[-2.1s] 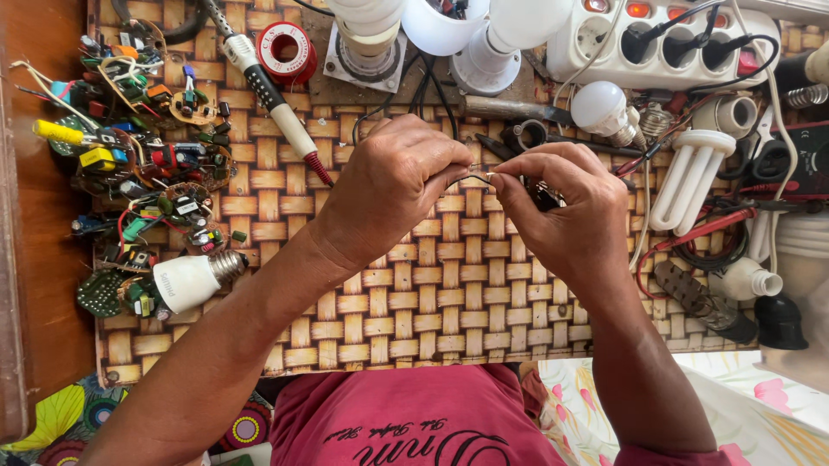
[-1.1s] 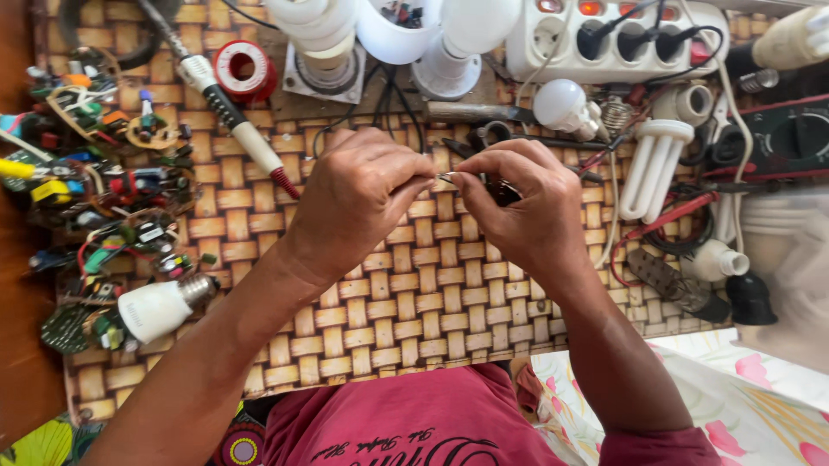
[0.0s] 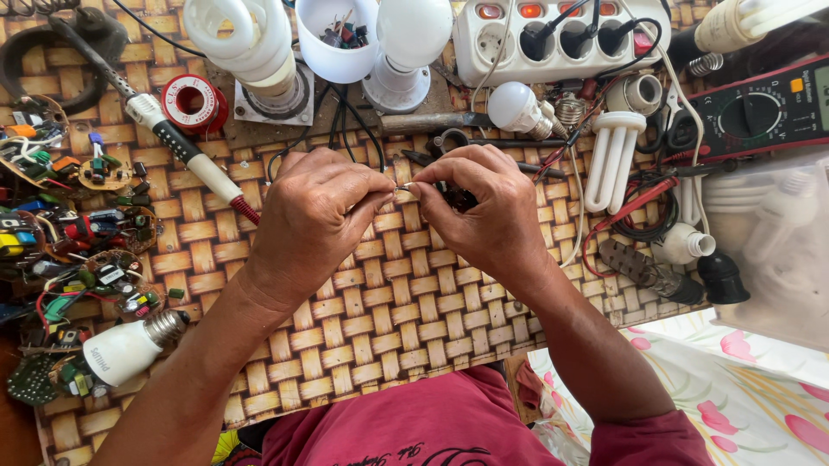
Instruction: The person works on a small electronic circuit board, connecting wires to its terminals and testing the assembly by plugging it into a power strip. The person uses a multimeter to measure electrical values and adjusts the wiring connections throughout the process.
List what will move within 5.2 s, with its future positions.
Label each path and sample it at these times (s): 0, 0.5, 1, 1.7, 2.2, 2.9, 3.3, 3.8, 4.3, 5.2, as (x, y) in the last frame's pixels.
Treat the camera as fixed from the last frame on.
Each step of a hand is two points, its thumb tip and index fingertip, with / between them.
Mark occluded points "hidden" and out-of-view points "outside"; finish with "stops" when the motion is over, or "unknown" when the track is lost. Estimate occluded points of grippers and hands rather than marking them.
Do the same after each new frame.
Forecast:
black power plug with cord: (536, 41) (536, 41) (536, 41) (536, 41) (536, 41) (536, 41) (537, 39) (583, 102) (588, 122) (588, 122)
thin black lead wire with dark tip: (392, 190) (393, 190) (394, 191) (396, 191) (388, 202) (295, 193) stops
left hand: (391, 193)/(387, 187) (390, 193)/(389, 187) (392, 194)/(387, 189) (392, 195)/(388, 190) (377, 188)/(382, 183) (529, 113)/(537, 102) (531, 89)/(528, 83) (476, 152)/(472, 146) (401, 205)/(400, 194) (436, 235)/(438, 218)
right hand: (417, 182)/(420, 183) (418, 181)/(421, 183) (416, 180)/(422, 184) (419, 182)/(422, 183) (424, 189)/(428, 187) (603, 44)/(599, 30) (540, 37)/(556, 35) (606, 82)/(606, 96) (567, 149)/(562, 138) (487, 216)/(492, 202)

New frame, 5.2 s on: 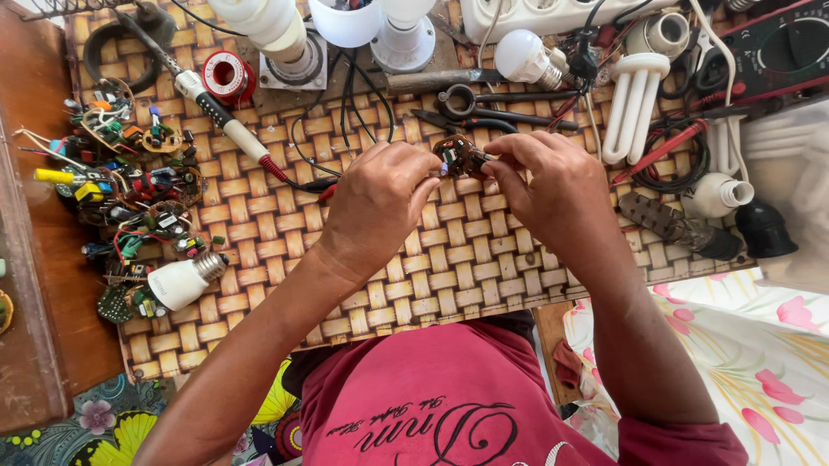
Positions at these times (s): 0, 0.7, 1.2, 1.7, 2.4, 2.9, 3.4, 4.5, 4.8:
small round circuit board with wire leads: (459, 157) (458, 161) (463, 161) (463, 160) (459, 165) (457, 172) (460, 172) (474, 167) (510, 143)
thin black lead wire with dark tip: (301, 149) (301, 149) (301, 149) (301, 149) (301, 149) (301, 149) (301, 149) (316, 154) (405, 179)
left hand: (441, 183)/(441, 165) (441, 176)/(437, 167) (393, 154)/(396, 143) (419, 163)/(420, 156) (441, 178)/(437, 166) (446, 178)/(438, 176) (447, 176)/(436, 174) (447, 177)/(445, 176) (438, 214)/(409, 147)
right hand: (488, 161)/(491, 146) (513, 149)/(511, 124) (494, 169)/(495, 152) (510, 153)/(500, 150) (496, 169)/(496, 162) (505, 172)/(511, 162) (490, 176)/(492, 169) (448, 195)/(472, 138) (482, 172)/(508, 115)

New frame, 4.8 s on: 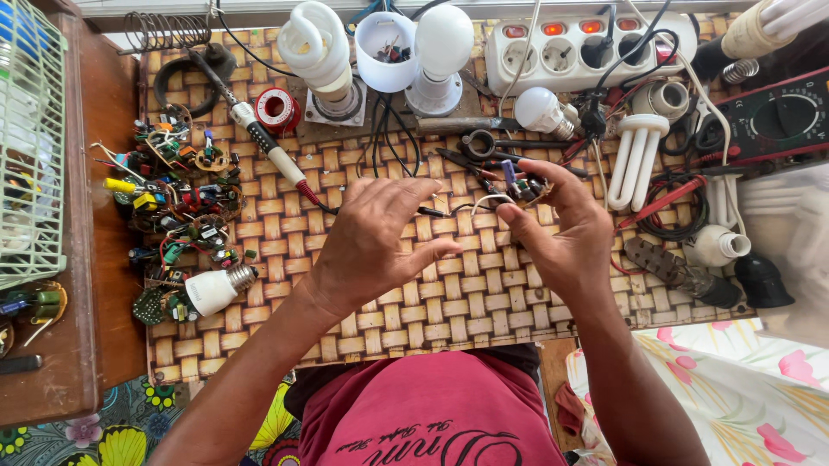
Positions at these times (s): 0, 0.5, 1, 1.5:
small round circuit board with wire leads: (525, 186) (515, 184) (500, 175) (479, 193)
thin black lead wire with dark tip: (430, 212) (428, 210) (409, 209) (348, 206)
left hand: (460, 245)/(437, 184) (432, 212)/(429, 200) (417, 211)/(420, 205) (393, 258)/(388, 233)
right hand: (500, 210)/(526, 162) (487, 203)/(516, 157) (470, 199)/(499, 152) (463, 209)/(500, 155)

